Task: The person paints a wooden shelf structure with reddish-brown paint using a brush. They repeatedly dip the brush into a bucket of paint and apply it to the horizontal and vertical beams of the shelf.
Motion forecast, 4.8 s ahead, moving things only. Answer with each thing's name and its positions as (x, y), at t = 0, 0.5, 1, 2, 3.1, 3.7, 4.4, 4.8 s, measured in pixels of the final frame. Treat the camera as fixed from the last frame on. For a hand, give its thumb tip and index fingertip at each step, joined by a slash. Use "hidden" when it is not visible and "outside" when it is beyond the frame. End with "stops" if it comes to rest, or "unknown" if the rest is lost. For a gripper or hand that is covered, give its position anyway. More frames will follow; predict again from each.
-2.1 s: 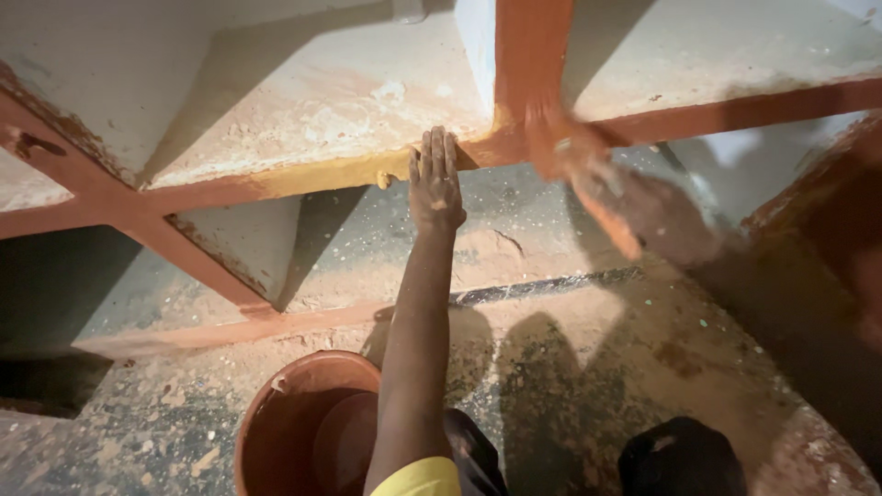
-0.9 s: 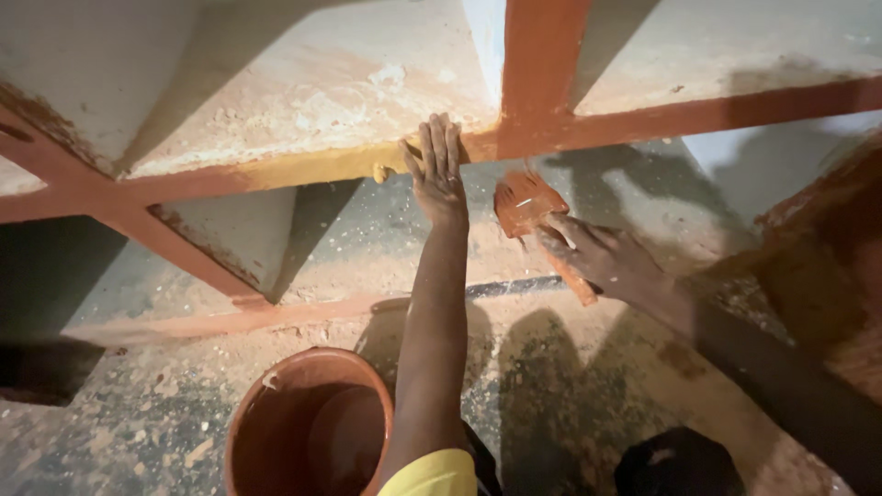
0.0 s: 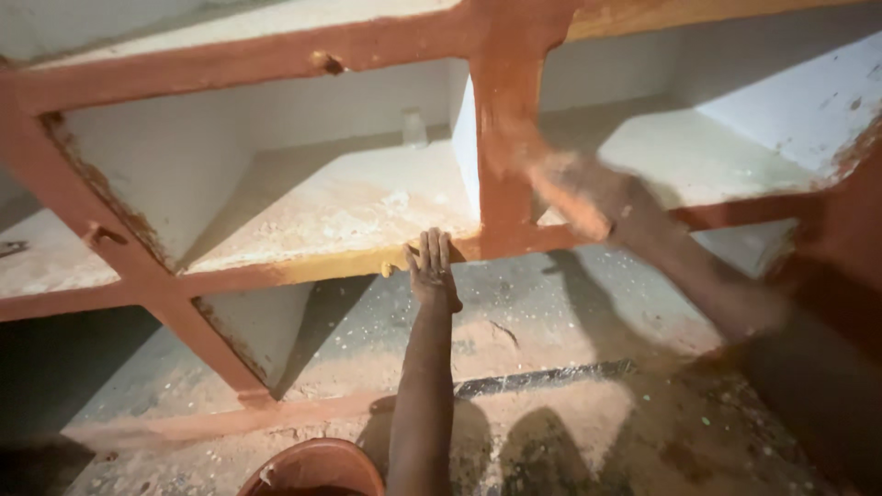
paint brush: (540, 171) (533, 153) (530, 132) (535, 137) (487, 300) (534, 279) (495, 286) (472, 295)
left hand: (453, 302)/(441, 234) (437, 261)/(439, 226) (450, 281)/(444, 240) (456, 298)/(449, 275) (554, 333)/(488, 311) (544, 340)/(526, 298) (507, 342)/(484, 301) (512, 336)/(474, 311)
right hand: (558, 201)/(537, 174) (534, 158)/(521, 146) (565, 177)/(536, 148) (567, 179)/(552, 144) (524, 330)/(513, 306) (518, 322)/(543, 297) (486, 327)/(503, 304) (496, 324)/(492, 308)

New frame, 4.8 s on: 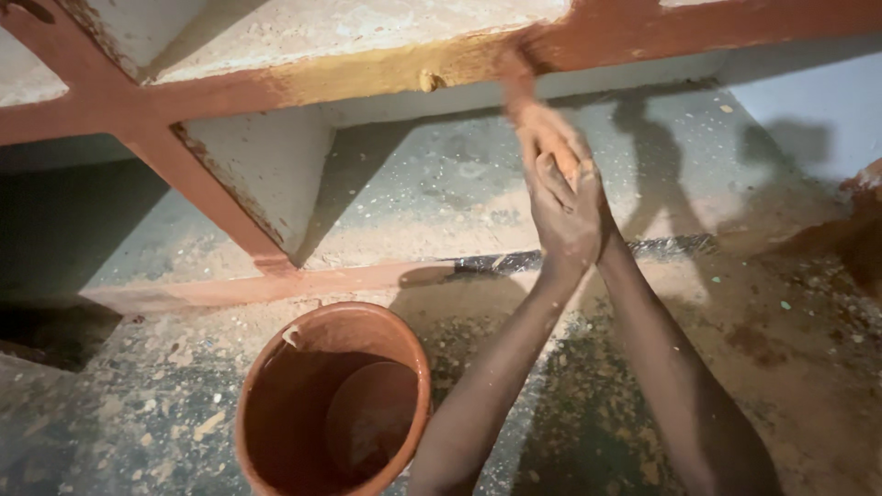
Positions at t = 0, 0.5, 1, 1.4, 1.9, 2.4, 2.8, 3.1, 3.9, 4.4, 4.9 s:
paint brush: (531, 113) (588, 98) (471, 137) (603, 101) (515, 109) (583, 98) (472, 122) (522, 115) (590, 112) (476, 100) (493, 61)
left hand: (589, 164)/(532, 134) (579, 160)/(559, 108) (424, 148)/(417, 130) (422, 151)/(416, 135) (451, 147)/(432, 132) (461, 150)/(444, 138) (424, 153)/(402, 140) (399, 155)/(380, 143) (530, 158)/(519, 124) (518, 163)/(467, 105) (460, 155)/(434, 120)
right hand: (559, 153)/(552, 135) (575, 154)/(590, 127) (493, 189)/(495, 158) (569, 146)/(582, 131) (547, 161)/(539, 150) (558, 154)/(561, 138) (498, 165)/(491, 156) (488, 159)/(492, 145) (562, 152)/(565, 137) (507, 171)/(513, 126) (489, 117)/(504, 85)

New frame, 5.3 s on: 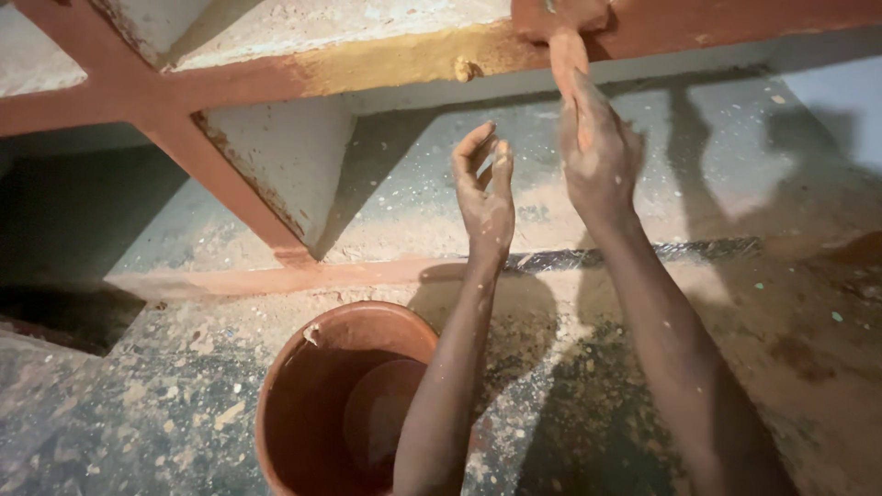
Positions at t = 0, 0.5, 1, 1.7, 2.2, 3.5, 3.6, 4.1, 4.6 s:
paint brush: (568, 47) (583, 91) (664, 69) (651, 96) (573, 120) (622, 98) (601, 97) stops
left hand: (507, 150)/(488, 129) (568, 149)/(558, 129) (476, 131)/(472, 121) (467, 132)/(460, 123) (477, 132)/(465, 124) (580, 136)/(564, 111) (599, 142)/(585, 114) (602, 151)/(595, 116) (597, 153)/(595, 122)
right hand: (566, 111)/(577, 77) (600, 160)/(612, 125) (650, 148)/(670, 73) (637, 176)/(658, 129) (593, 192)/(583, 159) (608, 171)/(619, 130) (595, 167)/(614, 125) (608, 153)/(633, 108) (596, 151)/(617, 110)

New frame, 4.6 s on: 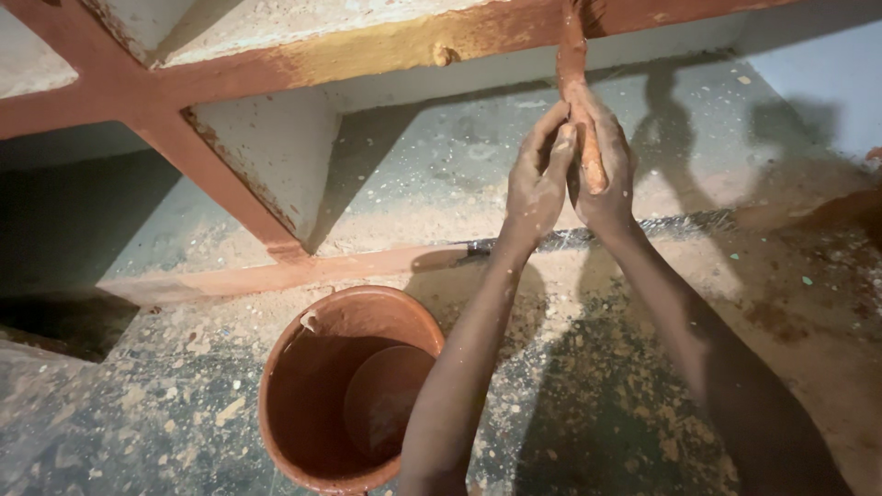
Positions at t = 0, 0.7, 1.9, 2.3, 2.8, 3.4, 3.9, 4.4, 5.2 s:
paint brush: (575, 85) (581, 78) (603, 84) (534, 95) (513, 102) (407, 328) (402, 362) (394, 367) (486, 264)
reddish-brown paint bucket: (354, 390) (354, 390) (354, 390) (354, 390) (354, 390) (354, 390) (354, 390) (354, 390) (389, 360)
left hand: (570, 135)/(567, 106) (448, 124)/(448, 109) (440, 124)/(440, 110) (441, 125)/(439, 112) (394, 117)/(388, 100) (377, 220)/(365, 225) (384, 221)/(378, 216) (380, 236)/(366, 222) (366, 431)/(369, 421)
right hand: (569, 133)/(588, 92) (560, 125)/(570, 103) (580, 116)/(592, 100) (568, 125)/(566, 107) (557, 130)/(548, 112) (403, 319)/(397, 295) (405, 368)/(413, 360) (393, 363)/(393, 362) (551, 202)/(522, 221)

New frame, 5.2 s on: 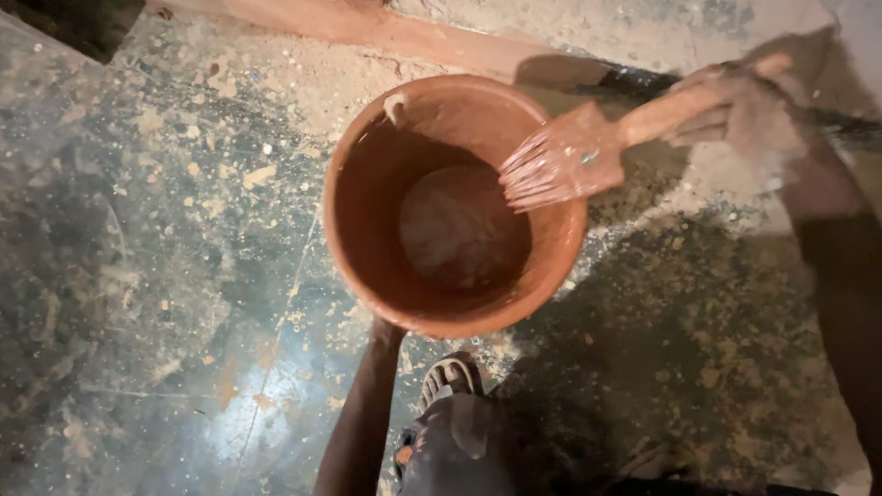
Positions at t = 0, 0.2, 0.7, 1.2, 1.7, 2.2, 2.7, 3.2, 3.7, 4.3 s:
paint brush: (620, 135) (697, 100) outside outside outside outside outside outside outside outside
reddish-brown paint bucket: (456, 207) (504, 175) (550, 148) stops
left hand: (401, 267)/(403, 257) (430, 252)/(428, 233) (426, 221)/(435, 211) outside outside outside outside outside outside outside
right hand: (783, 75)/(705, 93) (878, 49)/(788, 72) outside outside outside outside outside outside outside outside

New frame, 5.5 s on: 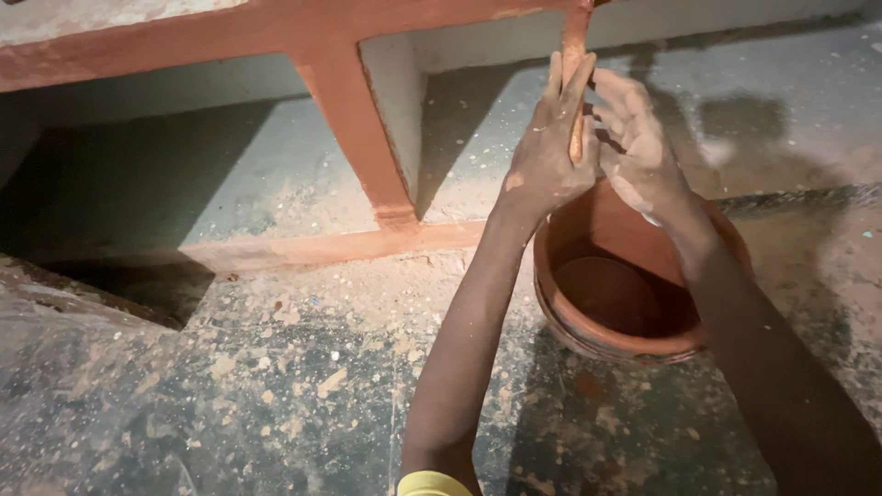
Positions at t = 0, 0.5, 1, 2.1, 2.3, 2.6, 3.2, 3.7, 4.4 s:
paint brush: (575, 55) (517, 50) (365, 78) (321, 90) (418, 50) (552, 45) (415, 53) (569, 41) (409, 62)
left hand: (595, 127)/(587, 55) (525, 129)/(535, 78) (425, 125)/(389, 98) (383, 131)/(371, 94) (457, 124)/(465, 91) (557, 120)/(573, 92) (445, 113)/(453, 78) (569, 120)/(585, 88) (457, 114)/(451, 90)
right hand: (590, 148)/(597, 76) (573, 140)/(578, 95) (551, 135)/(558, 97) (552, 134)/(557, 97) (584, 134)/(591, 97) (633, 129)/(641, 95) (599, 135)/(606, 98) (622, 125)/(626, 91) (592, 134)/(593, 103)

